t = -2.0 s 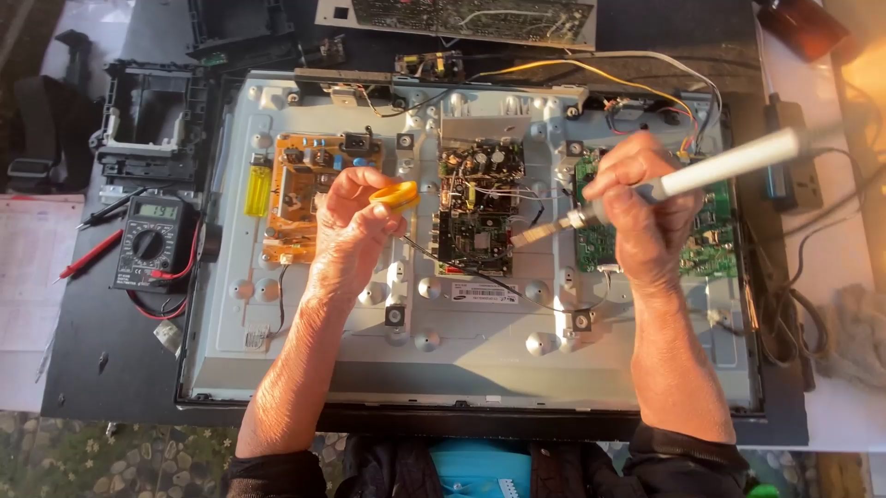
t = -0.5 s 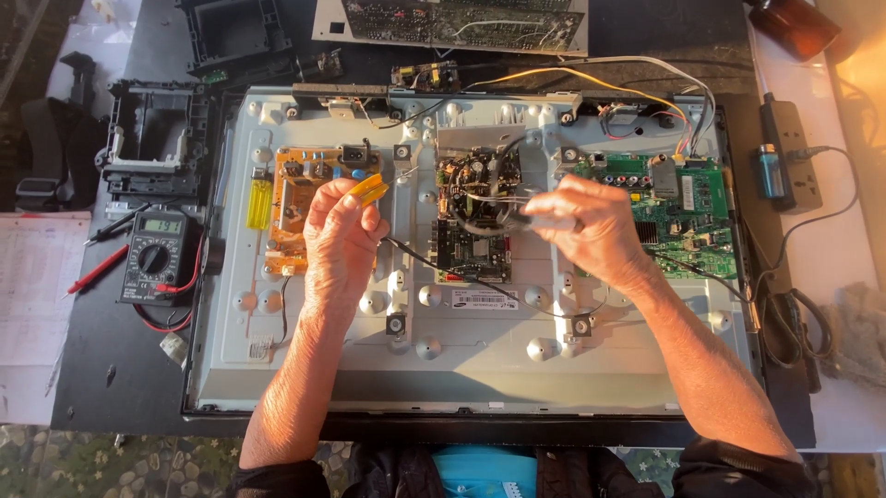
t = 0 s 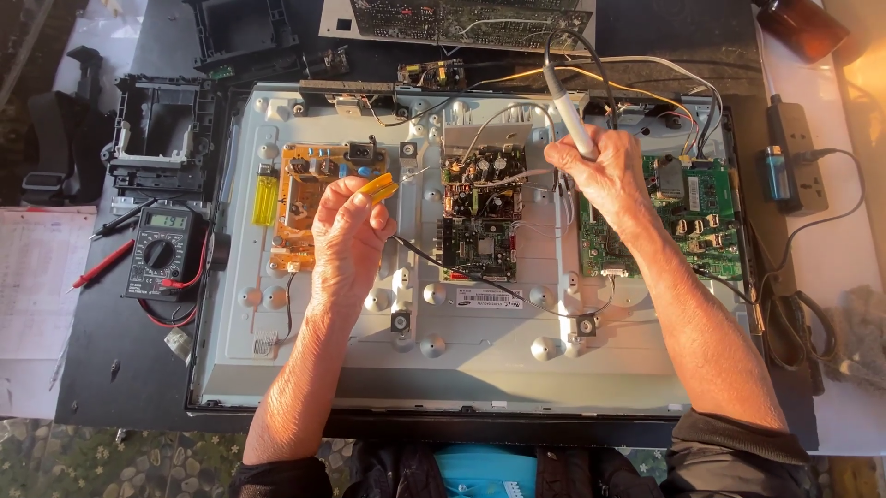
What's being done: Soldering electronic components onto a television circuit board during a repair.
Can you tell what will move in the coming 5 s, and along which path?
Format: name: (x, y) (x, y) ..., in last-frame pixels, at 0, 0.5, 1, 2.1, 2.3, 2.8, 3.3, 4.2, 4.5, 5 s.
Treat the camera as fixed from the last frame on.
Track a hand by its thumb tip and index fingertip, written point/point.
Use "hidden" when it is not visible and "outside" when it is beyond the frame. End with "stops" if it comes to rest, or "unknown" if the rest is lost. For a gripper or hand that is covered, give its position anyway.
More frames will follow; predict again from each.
white-handled soldering iron: (576, 127) (578, 110) (556, 116) (635, 95) (695, 131) (546, 195) (547, 144) (564, 131) (489, 155) (478, 172)
yellow solder wire spool: (377, 188) (380, 188) (383, 191) (394, 197) (393, 197) (385, 193) (384, 195) (318, 200) (330, 200) (337, 216)
left hand: (363, 193)/(362, 183) (369, 197)/(363, 190) (372, 199)/(367, 195) (385, 205)/(377, 199) (381, 205)/(376, 199) (375, 198)/(368, 188) (373, 204)/(365, 197) (322, 217)/(293, 191) (350, 212)/(318, 185) (354, 225)/(319, 201)
right hand: (549, 145)/(561, 157) (546, 128)/(557, 123) (552, 137)/(549, 131) (602, 110)/(603, 118) (710, 107)/(650, 109) (531, 203)/(496, 190) (546, 143)/(512, 115) (530, 130)/(525, 119) (442, 172)/(443, 157) (430, 197)/(438, 173)

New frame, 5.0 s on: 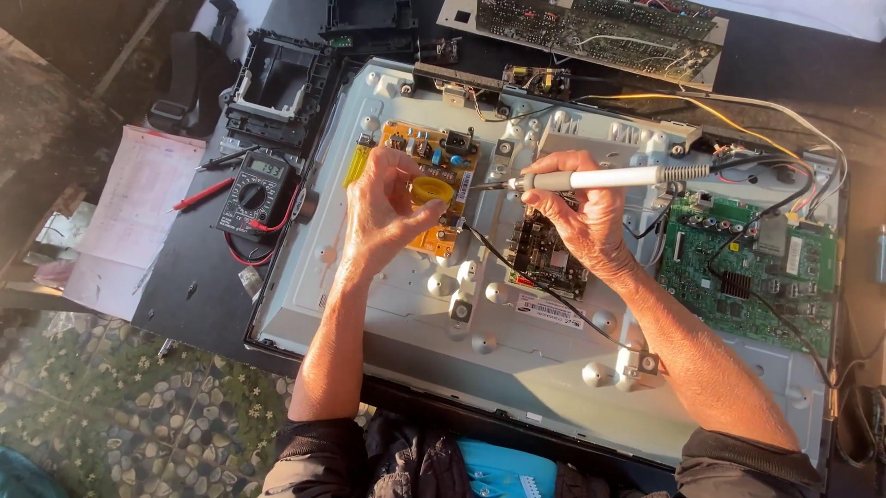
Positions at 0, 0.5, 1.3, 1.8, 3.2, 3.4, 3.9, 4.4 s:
white-handled soldering iron: (576, 180) (554, 200) (553, 203) (549, 208) stops
left hand: (445, 205)/(417, 175) (430, 207)/(403, 177) (432, 217)/(411, 173) (435, 218)/(416, 168) (429, 221)/(418, 169) stops
right hand: (521, 194)/(535, 173) (501, 210)/(512, 191) (506, 211)/(517, 190) (501, 214)/(510, 191) stops

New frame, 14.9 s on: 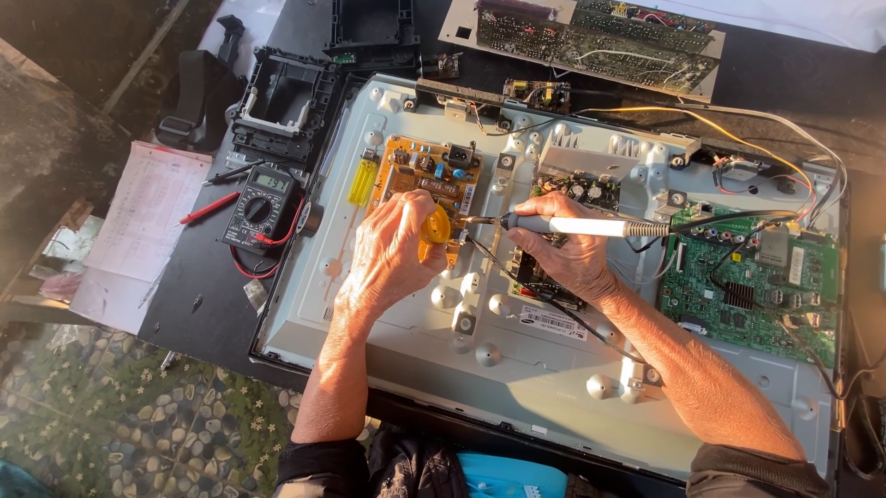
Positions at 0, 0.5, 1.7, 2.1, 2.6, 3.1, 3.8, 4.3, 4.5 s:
white-handled soldering iron: (559, 224) (554, 228) (552, 228) (552, 227) (552, 226) (550, 226) (755, 211) (844, 258) (825, 259)
yellow solder wire spool: (436, 224) (436, 225) (436, 225) (437, 224) (440, 224) (443, 225) (441, 219) (448, 219) (456, 223)
left hand: (434, 242)/(433, 215) (435, 246)/(435, 216) (435, 245)/(437, 216) (438, 244)/(437, 217) (440, 244)/(439, 216) (440, 243)/(441, 217) (442, 238)/(437, 208) (452, 234)/(438, 205) (460, 237)/(444, 205)
right hand: (506, 227)/(519, 208) (501, 230)/(513, 213) (501, 232)/(512, 213) (503, 232)/(513, 211) (504, 232)/(513, 211) (504, 233)/(514, 211) (657, 210)/(681, 182) (779, 235)/(794, 223) (754, 235)/(773, 224)

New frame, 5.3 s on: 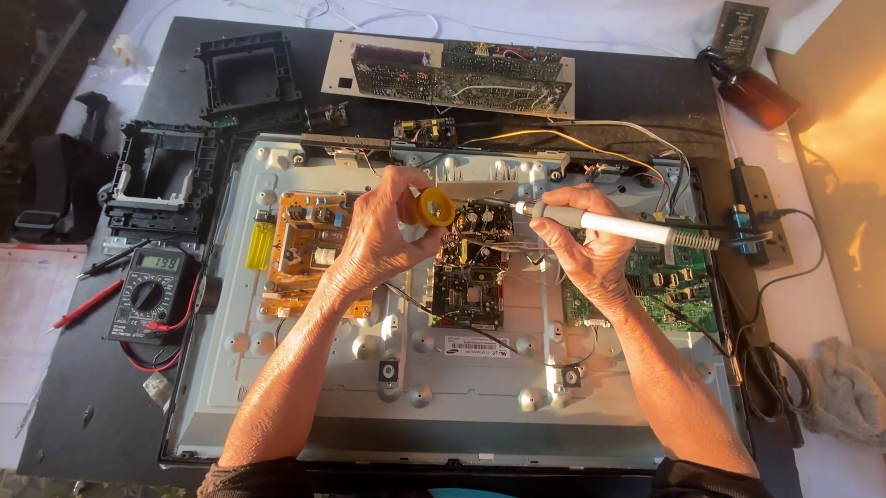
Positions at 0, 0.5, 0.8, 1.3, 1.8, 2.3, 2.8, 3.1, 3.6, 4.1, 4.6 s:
white-handled soldering iron: (592, 221) (581, 227) (569, 231) (618, 224) (579, 262) (571, 233) (605, 240) (576, 269) (536, 241) (525, 282) (534, 240)
yellow solder wire spool: (433, 208) (435, 209) (436, 212) (414, 204) (413, 212) (415, 214) (411, 213) (407, 217) (409, 218) (405, 212) (409, 218)
left hand: (438, 231)/(429, 186) (440, 232)/(430, 187) (440, 232)/(433, 190) (426, 225)/(405, 183) (423, 236)/(409, 194) (421, 239)/(410, 195) (414, 239)/(404, 194) (411, 243)/(402, 195) (417, 246)/(410, 201) (410, 238)/(400, 195) (417, 242)/(408, 201)
right hand: (532, 216)/(549, 200) (528, 220)/(544, 205) (517, 224)/(529, 209) (555, 217)/(564, 203) (526, 277)/(524, 265) (520, 231)/(526, 217) (564, 237)/(554, 231) (532, 284)/(524, 267) (482, 248)/(483, 232) (508, 311)/(478, 285) (498, 247)/(493, 222)

